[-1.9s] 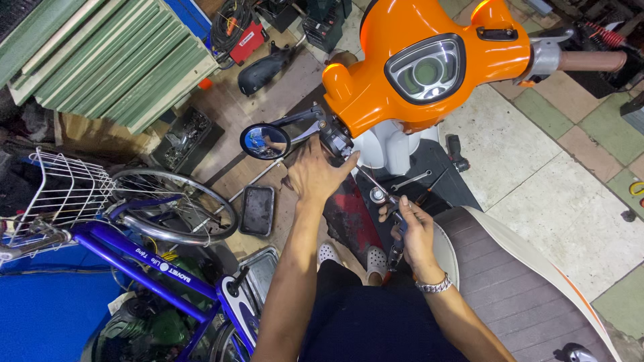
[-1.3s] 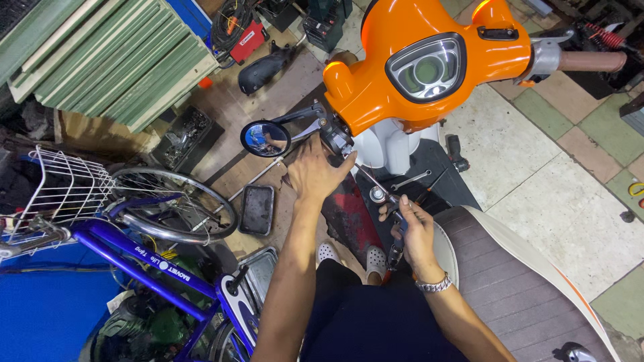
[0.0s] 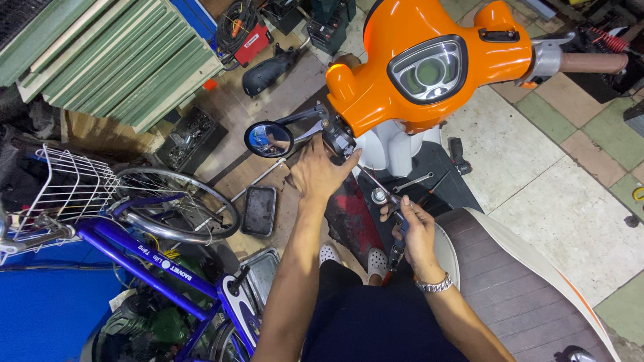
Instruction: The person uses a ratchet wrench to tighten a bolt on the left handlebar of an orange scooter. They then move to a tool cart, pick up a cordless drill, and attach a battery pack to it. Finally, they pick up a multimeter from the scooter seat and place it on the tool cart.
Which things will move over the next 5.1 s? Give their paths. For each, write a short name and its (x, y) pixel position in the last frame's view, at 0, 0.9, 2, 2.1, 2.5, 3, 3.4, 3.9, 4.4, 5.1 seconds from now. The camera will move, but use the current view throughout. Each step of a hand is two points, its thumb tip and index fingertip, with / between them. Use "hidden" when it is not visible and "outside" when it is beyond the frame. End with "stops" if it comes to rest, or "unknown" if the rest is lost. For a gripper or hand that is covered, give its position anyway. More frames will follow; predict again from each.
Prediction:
air blow gun with long metal nozzle: (396, 208) (397, 207) (397, 210) (397, 210) (397, 211) (398, 209) (399, 209) (413, 197) (416, 183) (413, 180)
right hand: (405, 197)/(389, 202) (406, 197)/(388, 202) (406, 199)/(389, 203) (406, 199)/(388, 204) (406, 200)/(389, 204) (406, 198)/(388, 204) (408, 199)/(389, 202) (427, 189)/(406, 195) (422, 170)/(403, 180) (417, 165)/(400, 178)

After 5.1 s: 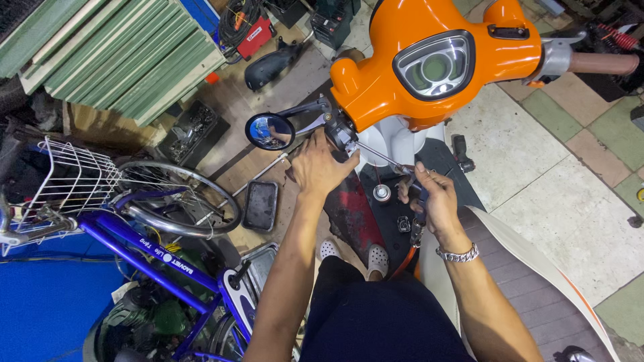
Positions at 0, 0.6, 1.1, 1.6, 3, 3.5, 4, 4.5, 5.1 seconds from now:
air blow gun with long metal nozzle: (415, 178) (397, 198) (375, 220) (361, 223) (352, 212) (359, 215) (385, 213) (396, 214) (409, 207)
left hand: (357, 153)/(320, 126) (348, 162)/(319, 125) (349, 157)/(322, 124) (355, 153)/(322, 128) (343, 158)/(323, 123) (351, 156)/(322, 122) (359, 149)/(326, 134) (358, 151)/(327, 134) (362, 157)/(325, 130)
right hand: (419, 163)/(402, 175) (402, 198)/(386, 195) (368, 221)/(367, 220) (352, 224)/(354, 221) (344, 208)/(338, 213) (354, 210)/(347, 208) (383, 211)/(374, 208) (395, 213)/(384, 211) (409, 208)/(397, 207)

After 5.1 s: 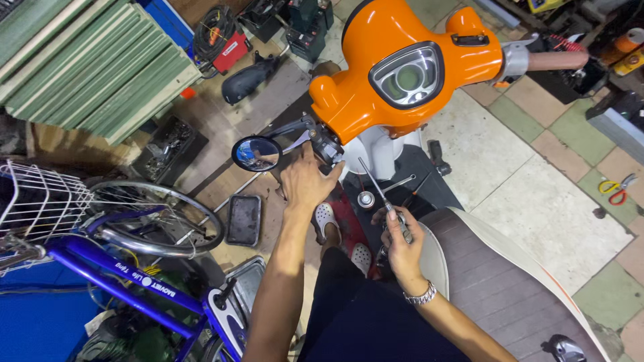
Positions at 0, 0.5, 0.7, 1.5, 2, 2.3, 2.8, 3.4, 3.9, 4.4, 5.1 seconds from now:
air blow gun with long metal nozzle: (391, 210) (388, 205) (387, 202) (386, 199) stops
right hand: (391, 212)/(380, 211) (387, 205)/(377, 205) (387, 203)/(376, 203) (385, 198)/(374, 198) stops

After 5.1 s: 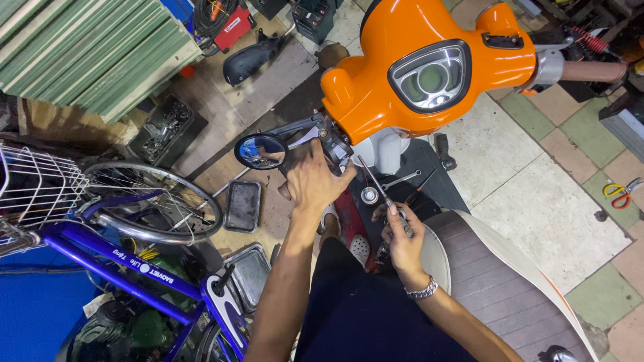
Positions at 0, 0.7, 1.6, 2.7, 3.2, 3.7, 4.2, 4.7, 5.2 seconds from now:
air blow gun with long metal nozzle: (393, 208) (392, 209) (391, 207) (325, 237) (335, 243) (357, 251) (366, 244) (373, 232) (370, 223)
left hand: (352, 163)/(316, 138) (352, 167)/(315, 138) (353, 164)/(315, 140) (333, 186)/(345, 170) (328, 166)/(352, 171) (315, 187)/(330, 183) (323, 188)/(322, 157) (351, 168)/(314, 133) (354, 166)/(314, 138)
right hand: (393, 205)/(381, 207) (390, 206)/(380, 208) (390, 205)/(379, 206) (321, 227)/(324, 226) (327, 236)/(334, 236) (349, 244)/(358, 241) (357, 241)/(364, 235) (365, 233)/(368, 225) (364, 223)/(363, 217)

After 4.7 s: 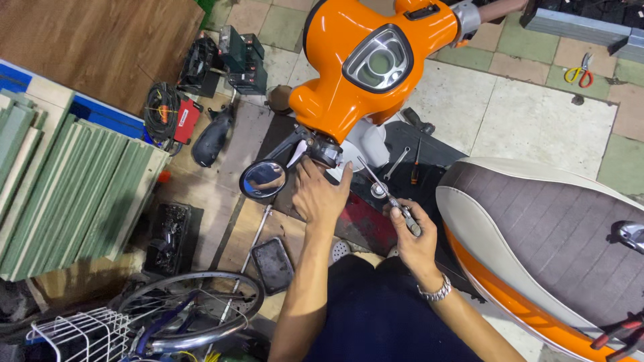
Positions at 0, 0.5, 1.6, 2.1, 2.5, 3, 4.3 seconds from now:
air blow gun with long metal nozzle: (399, 206) (391, 201) (392, 198) (392, 199) (391, 200) (390, 200) (385, 213)
right hand: (392, 210)/(391, 203) (387, 203)/(383, 199) (386, 201)/(383, 198) (387, 201)/(384, 197) (386, 201)/(382, 198) (385, 201)/(382, 199) (378, 216)/(379, 208)

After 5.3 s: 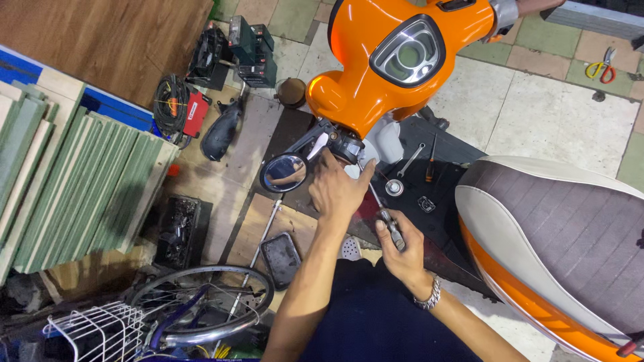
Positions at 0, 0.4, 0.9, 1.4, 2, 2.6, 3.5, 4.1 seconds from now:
air blow gun with long metal nozzle: (387, 220) (410, 223) (433, 165) (433, 154) (437, 148) (436, 149) (438, 160) (430, 205)
right hand: (377, 221)/(381, 214) (401, 224)/(403, 218) (426, 165)/(419, 173) (433, 152)/(425, 167) (429, 141)/(431, 162) (431, 139)/(432, 162) (444, 151)/(430, 168) (429, 206)/(421, 211)

